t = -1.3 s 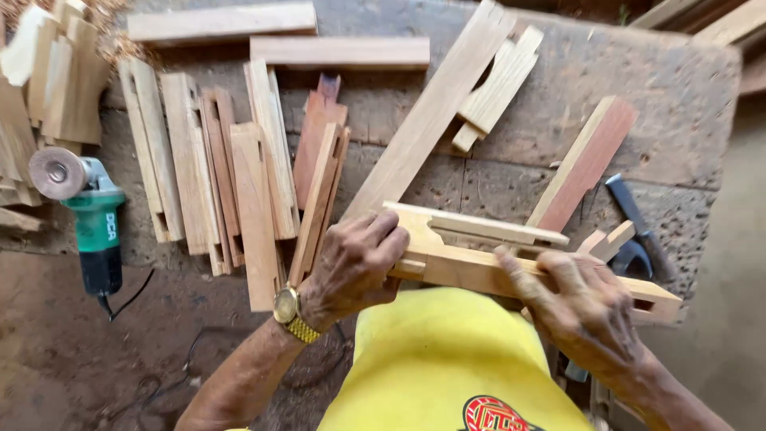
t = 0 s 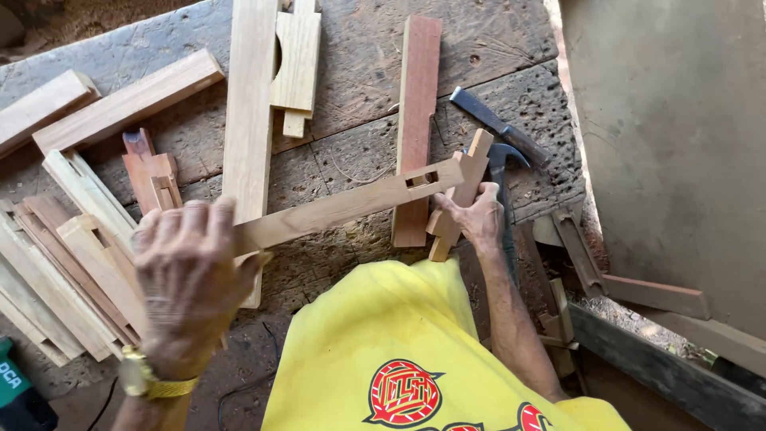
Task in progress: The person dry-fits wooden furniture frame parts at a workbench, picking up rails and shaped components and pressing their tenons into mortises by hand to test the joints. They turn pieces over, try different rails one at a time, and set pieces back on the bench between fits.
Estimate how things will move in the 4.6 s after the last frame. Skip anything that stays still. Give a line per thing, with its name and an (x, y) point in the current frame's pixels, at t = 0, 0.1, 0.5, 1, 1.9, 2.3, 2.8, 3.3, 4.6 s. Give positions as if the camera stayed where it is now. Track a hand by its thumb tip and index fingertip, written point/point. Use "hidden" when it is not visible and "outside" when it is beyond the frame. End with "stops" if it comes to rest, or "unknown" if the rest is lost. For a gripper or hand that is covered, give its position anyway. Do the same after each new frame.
partly assembled wooden frame with mortised rails: (323, 213) (325, 214) (321, 201) (313, 184) (312, 199) (311, 200) (317, 200) (314, 188) (296, 195)
short curved wooden piece with tenons: (461, 195) (459, 197) (487, 202) (479, 187) (456, 212) (459, 215) (429, 235) (424, 231) (470, 146)
left hand: (265, 230)/(223, 206) (271, 231)/(249, 203) (264, 226)/(250, 203) (264, 212)/(246, 189) (266, 217)/(249, 210) (265, 216)/(250, 211) (267, 216)/(252, 210) (263, 211)/(250, 200) (238, 214)/(216, 198)
right hand: (441, 198)/(477, 190) (445, 198)/(473, 189) (483, 215)/(474, 172) (519, 177)/(480, 154) (483, 180)/(442, 188) (449, 209)/(460, 170) (450, 225)/(449, 197) (434, 251)/(431, 235) (452, 182)/(465, 168)

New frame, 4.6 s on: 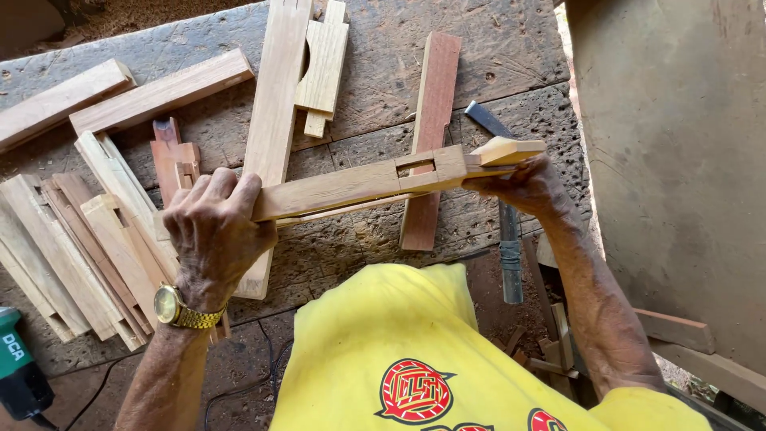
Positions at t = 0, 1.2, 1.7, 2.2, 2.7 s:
partly assembled wooden frame with mortised rails: (321, 194) (309, 173) (306, 179) (308, 173) (308, 162)
short curved wooden piece with tenons: (491, 156) (475, 159) (434, 173) (405, 175) (408, 163)
left hand: (265, 209)/(248, 192) (238, 206)/(236, 173) (247, 212)/(231, 197) (249, 208)/(234, 186) (244, 207)/(228, 178)
right hand: (471, 190)/(484, 177) (464, 194)/(472, 182) (420, 190)/(425, 178) (377, 198)/(391, 157) (377, 180)/(404, 127)

